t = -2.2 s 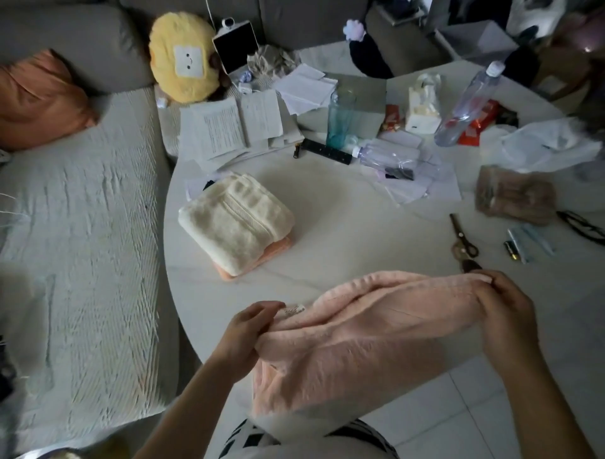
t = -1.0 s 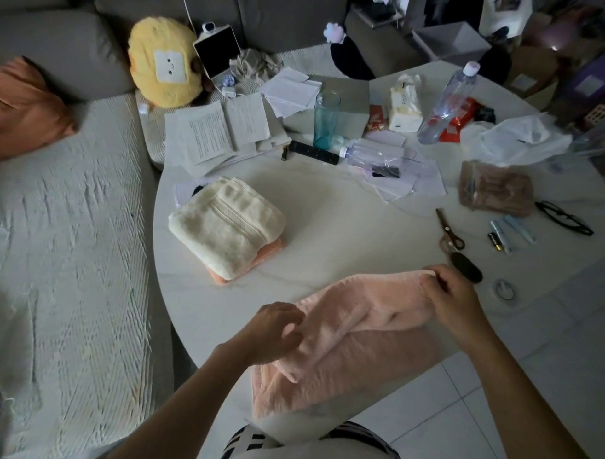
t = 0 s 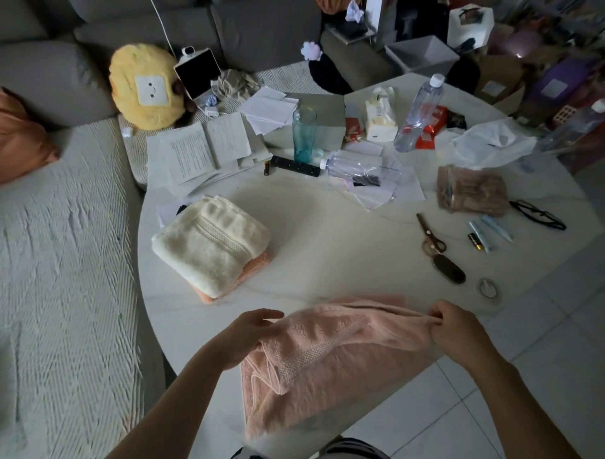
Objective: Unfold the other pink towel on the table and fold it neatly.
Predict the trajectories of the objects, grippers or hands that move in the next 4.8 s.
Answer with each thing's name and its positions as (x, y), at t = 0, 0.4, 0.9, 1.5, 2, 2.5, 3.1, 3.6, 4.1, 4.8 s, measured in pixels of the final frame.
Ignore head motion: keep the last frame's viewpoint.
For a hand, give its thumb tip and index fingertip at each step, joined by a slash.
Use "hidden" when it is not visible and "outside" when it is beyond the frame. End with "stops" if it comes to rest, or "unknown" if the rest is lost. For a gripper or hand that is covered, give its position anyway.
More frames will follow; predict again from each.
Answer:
light pink towel: (333, 360) (329, 361) (367, 266) (361, 385) (349, 342) (336, 345) (337, 345) (336, 346) (328, 350) (353, 371)
left hand: (281, 330)/(285, 320) (276, 319)/(262, 320) (222, 208)/(231, 199) (274, 453)/outside (252, 312)/(256, 311) (248, 352)/(246, 358) (300, 346)/(284, 317) (261, 362)/(237, 351) (268, 407)/(268, 409) (287, 439)/(299, 417)
right hand: (434, 326)/(431, 324) (428, 326)/(425, 320) (504, 208)/(495, 187) (465, 388)/(459, 388) (420, 285)/(418, 287) (418, 326)/(427, 343) (326, 340)/(328, 306) (412, 344)/(430, 344) (385, 327)/(383, 320) (398, 425)/(392, 387)

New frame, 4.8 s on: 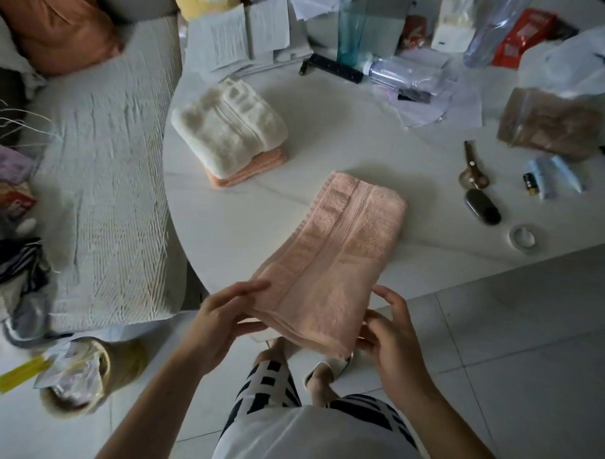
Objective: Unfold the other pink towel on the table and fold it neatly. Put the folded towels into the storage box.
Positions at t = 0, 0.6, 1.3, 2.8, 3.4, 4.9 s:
light pink towel: (331, 263) (357, 216) (358, 214) (268, 111) (230, 118) outside
cream white towel: (229, 127) (229, 127) (229, 127) (229, 127) (229, 127) outside
left hand: (252, 302)/(267, 288) (316, 217)/(317, 201) (342, 191)/(327, 169) (212, 84)/(232, 106) (193, 114)/(214, 151) outside
right hand: (361, 320)/(367, 288) (393, 229)/(390, 226) (388, 220)/(410, 210) (303, 81)/(302, 92) (257, 95)/(259, 108) outside

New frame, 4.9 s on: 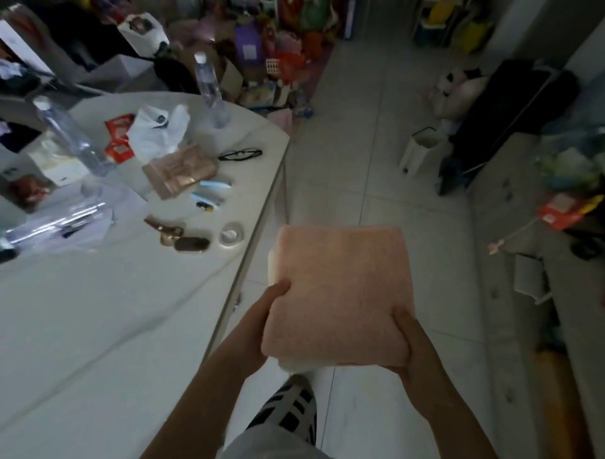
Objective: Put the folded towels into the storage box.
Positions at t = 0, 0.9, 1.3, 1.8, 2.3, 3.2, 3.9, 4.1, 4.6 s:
light pink towel: (340, 295) (360, 12) outside outside outside (40, 70) (40, 58) (46, 59) (75, 38)
cream white towel: (293, 364) (342, 91) (302, 53) (218, 24) (144, 24) (30, 80) (43, 74) stops
peach orange towel: hidden (370, 85) (321, 47) hidden hidden hidden hidden hidden hidden
left hand: (291, 283)/(309, 290) (331, 37)/(337, 52) (281, 11)/(290, 21) outside/(197, 6) outside/(118, 14) (29, 81)/(38, 92) (36, 63)/(32, 72) (41, 68)/(38, 80) (70, 44)/(73, 54)
right hand: (397, 310)/(380, 300) (385, 28)/(373, 52) outside/(314, 20) outside outside (63, 73)/(55, 72) (55, 61)/(64, 71) (60, 62)/(60, 65) (103, 54)/(103, 58)

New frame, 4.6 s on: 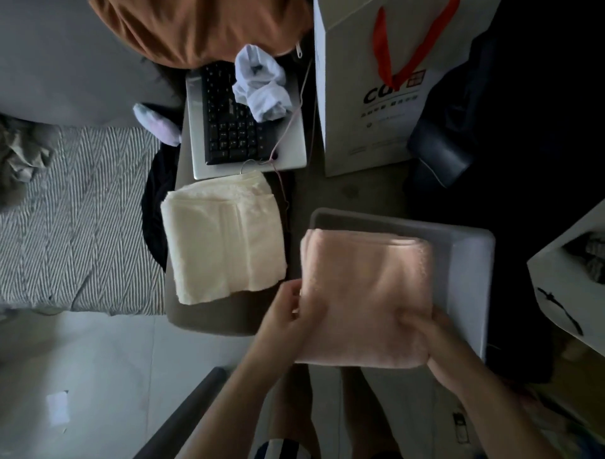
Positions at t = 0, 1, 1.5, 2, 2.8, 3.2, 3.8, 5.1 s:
light pink towel: (364, 298) (337, 283) (348, 277) (355, 274) stops
cream white towel: (225, 238) (225, 238) (225, 238) (225, 238) (220, 248) (263, 283) (424, 294) (430, 284)
left hand: (325, 298)/(316, 287) (294, 319)/(281, 301) (292, 311)/(294, 312) (286, 309)/(286, 303) (181, 259)/(191, 261) (220, 285)/(225, 265) (393, 300)/(390, 282) (396, 283)/(390, 276)
right hand: (392, 315)/(391, 298) (352, 295)/(366, 290) (376, 289)/(376, 290) (377, 286)/(398, 275) (253, 246)/(266, 246) (298, 291)/(303, 283) (449, 314)/(452, 301) (436, 303)/(460, 272)

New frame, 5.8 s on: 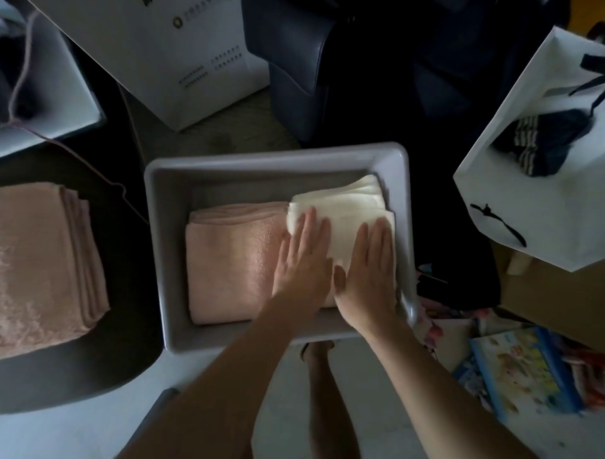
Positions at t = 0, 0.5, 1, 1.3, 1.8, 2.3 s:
peach orange towel: (49, 268) (49, 268) (49, 268) (53, 262) (170, 275) (253, 258)
left hand: (327, 255)/(321, 215) (314, 273)/(298, 229) (232, 274)/(234, 239) outside (50, 344)/(39, 328) (202, 330)/(203, 281)
right hand: (339, 265)/(369, 228) (343, 275)/(377, 232) (285, 287)/(306, 247) (29, 284)/(75, 259) (155, 309)/(167, 295) (287, 309)/(286, 289)

